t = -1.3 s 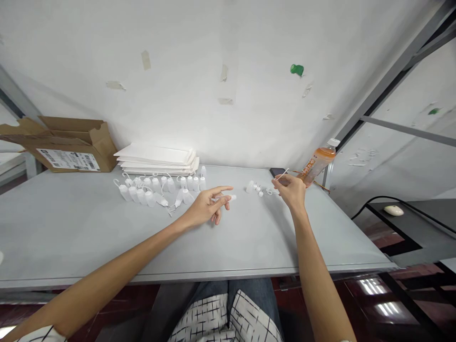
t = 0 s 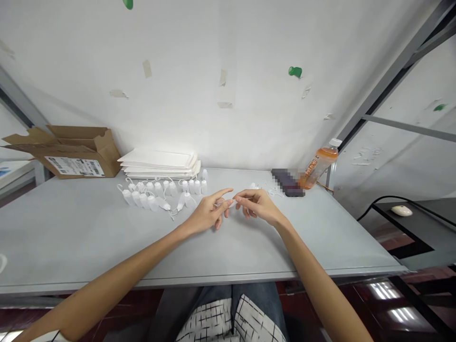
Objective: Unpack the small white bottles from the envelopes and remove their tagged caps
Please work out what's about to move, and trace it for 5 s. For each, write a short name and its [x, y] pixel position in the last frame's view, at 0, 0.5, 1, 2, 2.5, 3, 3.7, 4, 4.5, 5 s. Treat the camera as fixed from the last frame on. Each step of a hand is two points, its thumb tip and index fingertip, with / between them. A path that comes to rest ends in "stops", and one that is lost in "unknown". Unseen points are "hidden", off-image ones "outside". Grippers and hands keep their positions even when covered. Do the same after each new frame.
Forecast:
small white bottle: [228, 202] [238, 199] hidden hidden hidden hidden hidden hidden hidden hidden
small white bottle: [253, 186] [253, 186] [253, 186] [252, 189] [252, 189] [253, 191] [224, 180] [213, 175] stops
left hand: [233, 201]/[234, 190] [238, 211]/[236, 192] [240, 225]/[242, 213] [238, 225]/[242, 217] [238, 224]/[242, 217] [238, 225]/[242, 217] [237, 222]/[239, 220] [234, 215]/[235, 217] [234, 219]/[235, 223] [185, 161]/[190, 170]
right hand: [236, 199]/[233, 205] [244, 194]/[242, 197] [276, 187]/[273, 188] [254, 193]/[254, 190] [252, 192]/[254, 189] [247, 191]/[252, 186] [225, 183]/[226, 181] [215, 176]/[215, 175] stops

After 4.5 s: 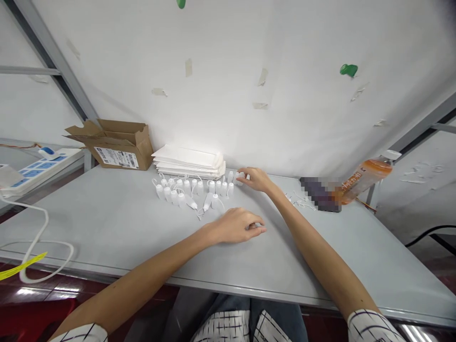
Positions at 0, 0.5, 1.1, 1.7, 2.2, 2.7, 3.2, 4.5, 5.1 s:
small white bottle: [216, 202] [216, 202] [221, 206] [242, 207] stops
small white bottle cap: [215, 197] [215, 197] [226, 198] [252, 204] [254, 204] [254, 204] [254, 205] [252, 209] [256, 207]
thin white tag strap: [222, 205] [222, 205] [238, 211] [253, 216] [254, 212] hidden hidden [248, 217] [249, 215]
left hand: [265, 229]/[263, 233] [222, 163]/[223, 172] [223, 168]/[224, 175] [250, 211]/[246, 205] [254, 208]/[251, 211] [256, 205]/[248, 216] [256, 203]/[254, 214] [252, 211]/[249, 211] [252, 210]/[249, 210]
right hand: [238, 178]/[236, 174] [242, 181]/[242, 177] [223, 198]/[223, 198] [254, 202]/[253, 204] [255, 200]/[256, 205] [256, 204]/[255, 204] [256, 207]/[254, 205] [253, 205]/[252, 209] [254, 212]/[253, 207]

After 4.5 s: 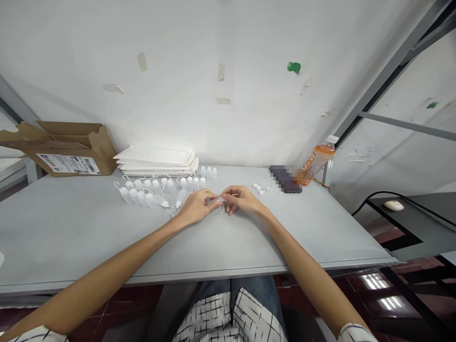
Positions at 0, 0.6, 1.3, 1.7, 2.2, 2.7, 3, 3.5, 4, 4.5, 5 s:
small white bottle cap: [222, 199] [225, 197] [234, 187] [251, 185] [253, 187] [253, 183] hidden hidden hidden hidden hidden
left hand: [222, 201]/[221, 202] [222, 201]/[221, 201] [222, 199]/[222, 204] [223, 200]/[222, 204] [223, 201]/[223, 205] [223, 202]/[223, 206] [222, 201]/[222, 205] [221, 203]/[223, 204] [222, 196]/[221, 201] [222, 192]/[223, 201] [221, 191]/[223, 199]
right hand: [221, 196]/[222, 200] [223, 202]/[223, 198] [234, 188]/[233, 188] [254, 187]/[250, 183] [254, 187]/[252, 185] [255, 185]/[251, 181] [231, 195]/[231, 197] [230, 201]/[226, 203] [230, 197]/[223, 195] [224, 194]/[223, 197] [228, 188]/[226, 194]

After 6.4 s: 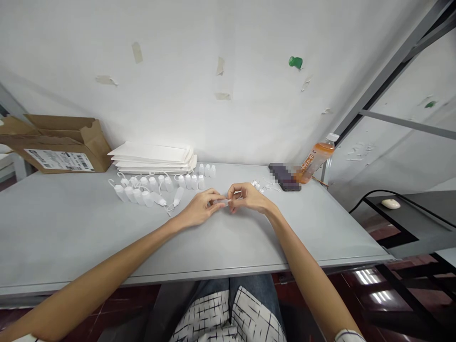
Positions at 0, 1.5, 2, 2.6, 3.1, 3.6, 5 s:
small white bottle: [222, 202] [224, 202] [222, 196] [249, 175] [223, 175] [219, 170] [219, 171]
small white bottle: [201, 182] [201, 182] [201, 182] [201, 182] [201, 182] [201, 182] [216, 187]
thin white tag strap: [232, 198] [274, 187] hidden hidden hidden hidden hidden
left hand: [226, 203]/[229, 204] [226, 203]/[229, 202] [224, 197]/[226, 195] [221, 202]/[225, 197] [221, 202]/[224, 204] [220, 202]/[223, 206] [206, 181]/[209, 185]
right hand: [228, 205]/[232, 202] [276, 176]/[277, 180] [230, 194]/[230, 194] [255, 170]/[256, 175] [223, 170]/[223, 171] [219, 175]/[218, 168] [223, 182]/[223, 178]

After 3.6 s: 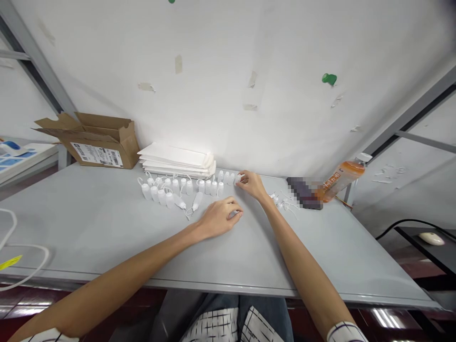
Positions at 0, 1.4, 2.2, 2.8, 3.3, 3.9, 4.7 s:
small white bottle: [220, 189] [235, 196] [227, 205] [228, 199] [232, 198] stops
left hand: [240, 212]/[242, 217] [229, 190]/[231, 193] [235, 207]/[236, 206] [239, 202]/[234, 200] stops
right hand: [238, 184]/[237, 176] [244, 192]/[244, 187] [235, 199]/[243, 211] [240, 199]/[240, 205] [243, 192]/[246, 204] [241, 193]/[246, 206] [242, 196]/[245, 207]

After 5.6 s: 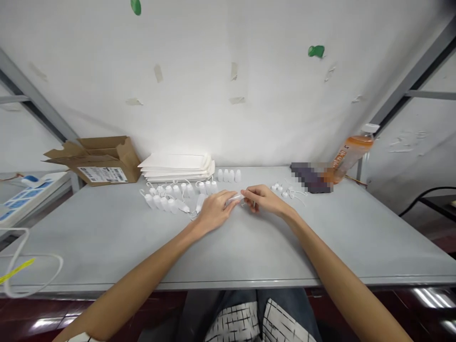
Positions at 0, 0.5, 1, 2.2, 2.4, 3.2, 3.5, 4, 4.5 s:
left hand: [238, 200]/[239, 196] [240, 199]/[239, 197] [240, 198]/[239, 198] [237, 191]/[241, 203] [237, 190]/[241, 202] [239, 192]/[240, 203] [239, 192]/[241, 203] [239, 192]/[243, 203] [244, 195]/[243, 198]
right hand: [241, 191]/[248, 203] [242, 190]/[251, 203] [240, 192]/[250, 203] [245, 192]/[243, 192] [246, 193]/[242, 187] [244, 195]/[244, 192] [244, 195]/[244, 192] [246, 193]/[244, 189] [243, 191]/[242, 188]

